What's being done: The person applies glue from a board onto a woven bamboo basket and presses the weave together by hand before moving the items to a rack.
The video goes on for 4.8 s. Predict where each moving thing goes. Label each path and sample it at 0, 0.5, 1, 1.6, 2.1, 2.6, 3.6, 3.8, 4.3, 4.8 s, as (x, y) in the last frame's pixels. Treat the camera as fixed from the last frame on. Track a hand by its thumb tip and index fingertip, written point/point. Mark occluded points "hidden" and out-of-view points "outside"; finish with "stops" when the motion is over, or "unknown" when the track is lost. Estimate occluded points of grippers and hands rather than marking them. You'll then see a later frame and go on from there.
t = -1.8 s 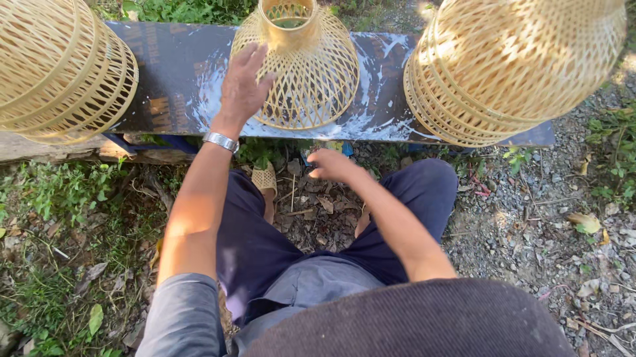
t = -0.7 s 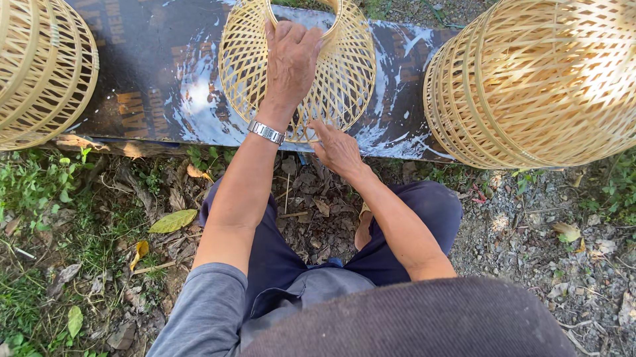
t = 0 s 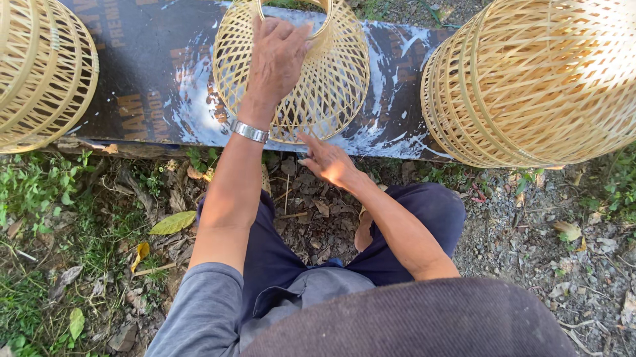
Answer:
left hand: (305, 48)/(308, 31) (310, 43)/(307, 40) (304, 48)/(308, 42) (295, 42)/(299, 26) (298, 40)/(296, 37) (301, 41)/(301, 33) (304, 43)/(301, 35) (304, 44)/(300, 38) (300, 44)/(297, 39) (299, 47)/(300, 45)
right hand: (304, 163)/(301, 136) (302, 153)/(298, 127) (296, 162)/(290, 127) (322, 154)/(320, 129) (309, 147)/(306, 123) (309, 147)/(305, 126) (327, 146)/(323, 123) (326, 146)/(323, 123) (325, 146)/(322, 124) (314, 167)/(307, 147)

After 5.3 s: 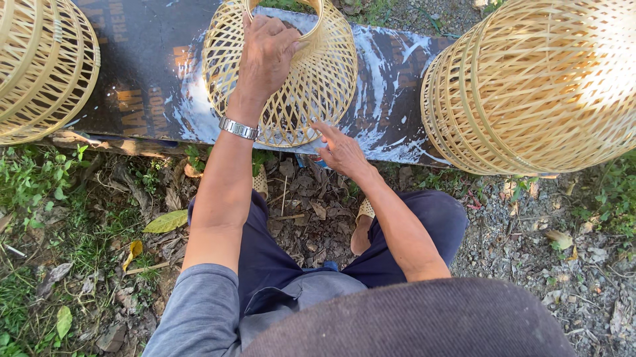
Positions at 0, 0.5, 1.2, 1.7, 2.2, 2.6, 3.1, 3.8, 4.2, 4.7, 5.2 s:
left hand: (300, 44)/(298, 40) (301, 45)/(300, 41) (296, 48)/(294, 46) (295, 40)/(289, 43) (289, 43)/(287, 43) (287, 44)/(287, 45) (287, 43)/(288, 44) (283, 50)/(287, 44) (279, 41)/(282, 40) (287, 47)/(284, 46) (286, 49)/(284, 48)
right hand: (321, 149)/(316, 125) (322, 147)/(319, 125) (327, 148)/(328, 142) (325, 141)/(322, 116) (326, 137)/(320, 115) (327, 136)/(318, 116) (321, 142)/(312, 123) (308, 169)/(302, 151) (324, 145)/(319, 124) (310, 147)/(304, 128) (307, 150)/(299, 133)

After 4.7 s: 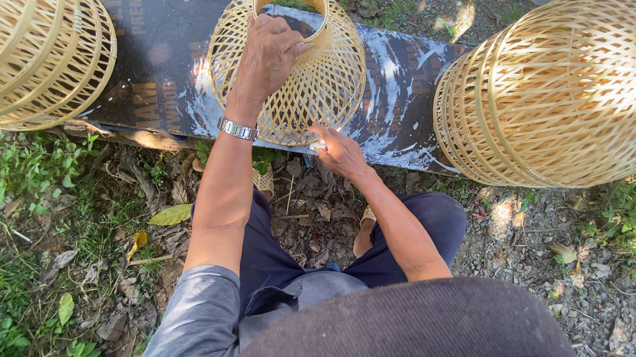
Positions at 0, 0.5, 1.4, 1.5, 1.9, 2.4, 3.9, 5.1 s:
small cone-shaped woven bamboo basket: (287, 67) (286, 68) (300, 63) (304, 64) (311, 65) (313, 65) (318, 65) (322, 60)
left hand: (303, 47)/(300, 45) (302, 48)/(300, 47) (308, 44)/(312, 36) (313, 46)/(317, 38) (317, 46)/(319, 39) (319, 45)/(319, 38) (329, 50)/(330, 46) (319, 46)/(328, 37)
right hand: (319, 147)/(314, 128) (316, 150)/(309, 133) (316, 153)/(307, 123) (319, 153)/(308, 123) (319, 151)/(310, 123) (319, 152)/(311, 124) (320, 149)/(313, 126) (335, 147)/(331, 127)

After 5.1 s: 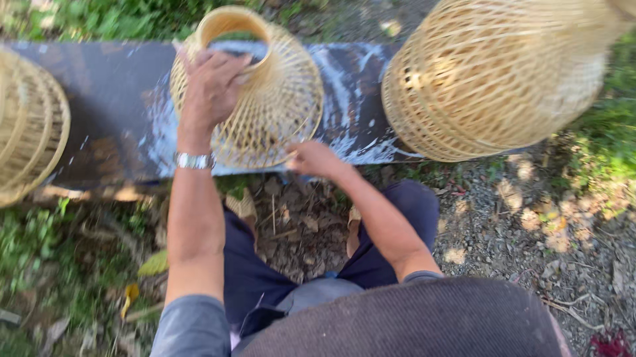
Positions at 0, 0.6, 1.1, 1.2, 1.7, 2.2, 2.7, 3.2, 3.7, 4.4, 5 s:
small cone-shaped woven bamboo basket: (247, 91) (241, 100) (239, 100) (238, 100) (237, 102) (235, 101) (234, 102) (231, 103) (225, 100) (228, 100) (230, 102)
left hand: (241, 79)/(246, 70) (241, 81)/(243, 73) (240, 81)/(241, 77) (241, 81)/(241, 76) (242, 81)/(242, 79) (237, 83)/(239, 78) (241, 84)/(242, 79) (236, 85)/(237, 79) (224, 82)/(232, 77) (238, 77)/(233, 76) (229, 83)/(231, 75)
right hand: (290, 166)/(282, 148) (294, 158)/(284, 141) (292, 159)/(283, 142) (293, 158)/(283, 143) (292, 161)/(280, 146) (289, 165)/(280, 149) (293, 158)/(285, 143) (286, 167)/(277, 150) (301, 155)/(301, 148) (286, 160)/(278, 145) (282, 179)/(271, 162)

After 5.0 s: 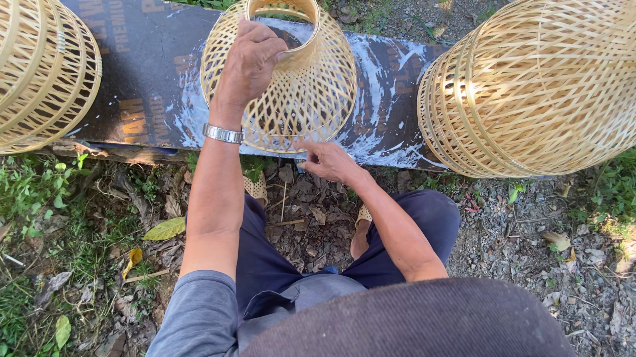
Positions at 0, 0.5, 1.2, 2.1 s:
right hand: (308, 162)/(301, 144) (326, 146)/(322, 130) (317, 146)/(310, 128) (316, 152)/(310, 132)

